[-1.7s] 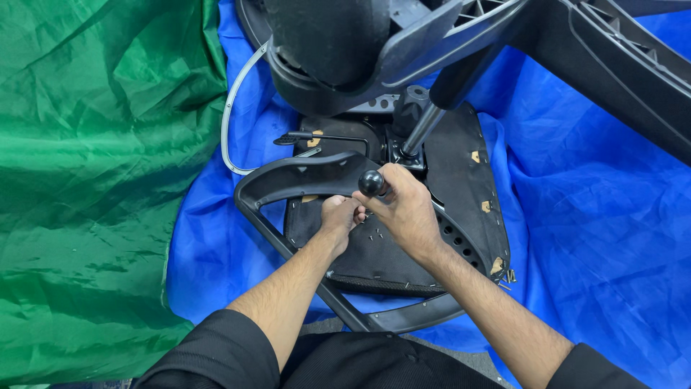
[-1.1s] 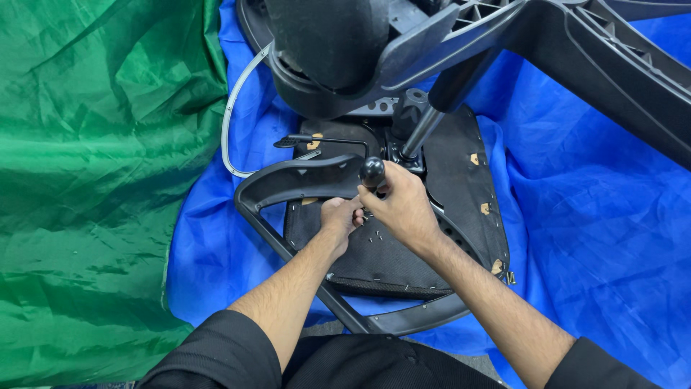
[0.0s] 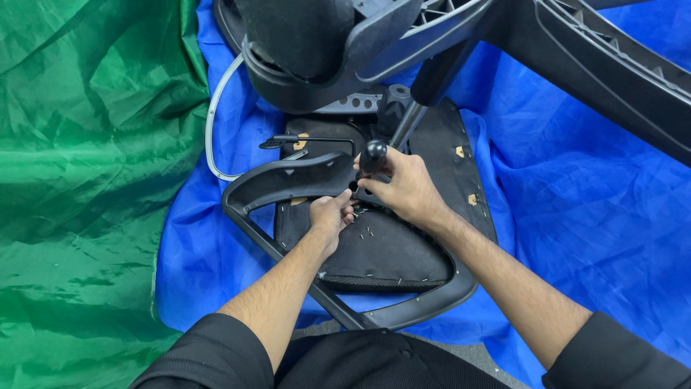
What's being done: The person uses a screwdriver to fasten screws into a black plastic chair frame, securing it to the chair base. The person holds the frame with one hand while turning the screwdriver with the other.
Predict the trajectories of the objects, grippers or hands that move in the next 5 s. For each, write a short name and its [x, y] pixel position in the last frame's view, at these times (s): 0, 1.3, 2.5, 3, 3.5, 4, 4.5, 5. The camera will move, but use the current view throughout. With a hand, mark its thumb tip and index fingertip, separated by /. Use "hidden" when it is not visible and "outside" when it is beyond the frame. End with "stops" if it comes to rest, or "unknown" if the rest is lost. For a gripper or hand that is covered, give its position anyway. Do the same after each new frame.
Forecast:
black-handled screwdriver: [371, 161] [364, 165] [363, 167] [367, 168] [370, 168] [378, 166] [384, 164] [388, 167]
right hand: [362, 183]/[360, 163] [346, 182]/[367, 166] [350, 183]/[359, 172] [353, 182]/[360, 173] [358, 183]/[357, 169] [364, 184]/[369, 170] [367, 183]/[369, 170] [371, 185]/[376, 173]

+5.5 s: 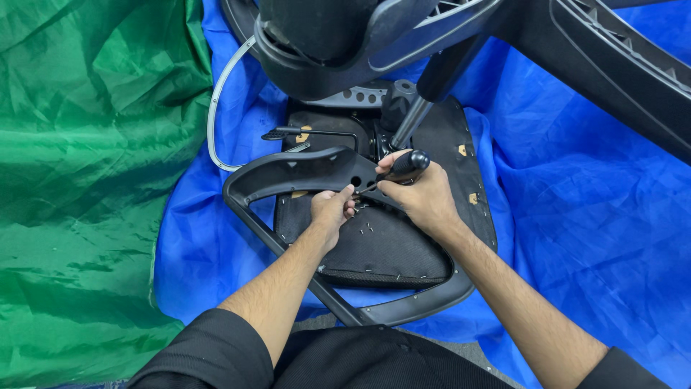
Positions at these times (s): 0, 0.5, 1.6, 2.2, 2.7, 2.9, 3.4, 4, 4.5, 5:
black-handled screwdriver: [401, 169] [405, 173] [364, 182] [381, 215] [419, 201] [441, 201] [457, 211] [433, 169] [448, 174] [453, 161]
black plastic armrest frame: [334, 171] [335, 171] [331, 171] [337, 173] [337, 173] [337, 173] [336, 170] [308, 152] [302, 166] [314, 165]
left hand: [351, 187]/[352, 197] [356, 190]/[351, 198] [347, 185]/[349, 197] [346, 187]/[349, 200] [346, 188]/[349, 200] [347, 187]/[349, 200] [344, 184]/[343, 197] [346, 170]/[350, 177] [378, 186]/[381, 193] [389, 188]/[390, 195]
right hand: [381, 185]/[383, 167] [388, 182]/[392, 177] [358, 194]/[368, 201] [374, 227]/[381, 226] [408, 212]/[414, 215] [431, 214]/[445, 211] [438, 226]/[452, 222] [417, 184]/[434, 184] [427, 174]/[431, 173] [436, 171]/[442, 157]

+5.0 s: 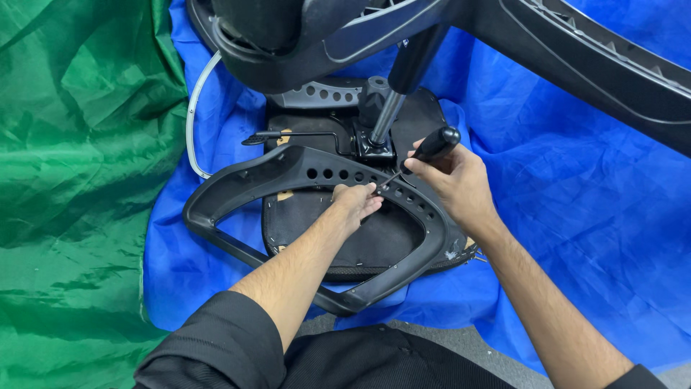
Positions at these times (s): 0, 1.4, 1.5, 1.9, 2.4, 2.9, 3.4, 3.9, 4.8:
black-handled screwdriver: [425, 152] [426, 151] [430, 151] [436, 152] [436, 151] [426, 164] [420, 168] [423, 165] [412, 164]
black plastic armrest frame: [296, 169] [309, 176] stops
left hand: [372, 185]/[374, 192] [387, 190]/[387, 200] [386, 190]/[387, 200] [387, 190]/[389, 201] [388, 191]/[387, 201] stops
right hand: [410, 164]/[415, 149] [408, 167]/[427, 159] [410, 167]/[430, 159] [412, 163]/[436, 158] [412, 161]/[436, 156] [397, 168]/[427, 164] [394, 174]/[418, 173] [398, 174]/[419, 171] [402, 185]/[403, 166]

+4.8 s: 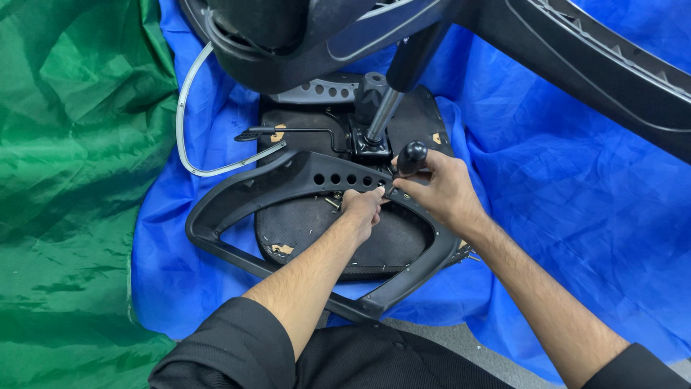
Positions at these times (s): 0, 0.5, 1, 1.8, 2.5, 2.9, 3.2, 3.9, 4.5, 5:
black-handled screwdriver: [408, 162] [419, 164] [417, 167] [422, 161] [420, 158] [419, 156] [414, 166] [417, 167] [425, 161] [424, 163]

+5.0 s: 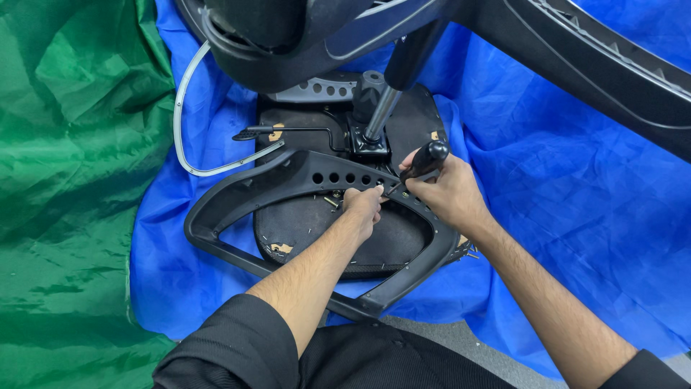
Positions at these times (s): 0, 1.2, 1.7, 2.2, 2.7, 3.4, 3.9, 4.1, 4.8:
black-handled screwdriver: [423, 162] [430, 163] [439, 170] [440, 169] [440, 168] [436, 170] [455, 165] [453, 172] [430, 193]
left hand: [380, 187]/[379, 196] [378, 185]/[383, 194] [379, 186]/[382, 194] [379, 185]/[385, 196] [380, 185]/[382, 193] [378, 184]/[385, 197] [385, 190]/[383, 195] [385, 191]/[383, 194] [343, 212]/[341, 211]
right hand: [406, 181]/[406, 167] [410, 181]/[416, 171] [412, 186]/[421, 164] [413, 187]/[415, 169] [420, 184]/[416, 167] [416, 186]/[417, 171] [436, 174]/[445, 166] [446, 190]/[450, 184] [423, 210]/[438, 197]

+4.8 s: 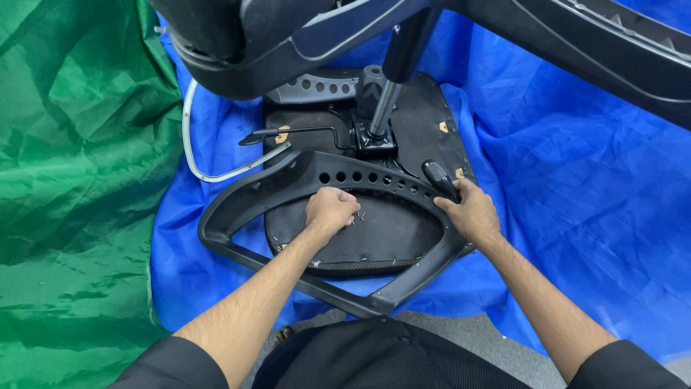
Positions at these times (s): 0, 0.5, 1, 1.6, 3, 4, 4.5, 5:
black-handled screwdriver: [444, 184] [443, 185] [458, 190] [430, 146] [424, 166] [459, 187] [452, 204] [432, 202]
black plastic armrest frame: [307, 174] [303, 170] [303, 174] [271, 163] [273, 116] stops
left hand: [355, 208]/[354, 206] [328, 185]/[328, 183] [294, 176]/[279, 169] [257, 165]/[242, 160] [417, 214]/[396, 189] stops
right hand: [437, 201]/[452, 188] [435, 202]/[451, 190] [436, 202]/[447, 211] [418, 165]/[422, 159] [412, 178]/[415, 187] [432, 187]/[455, 177] [425, 202]/[445, 193] [408, 208]/[421, 193]

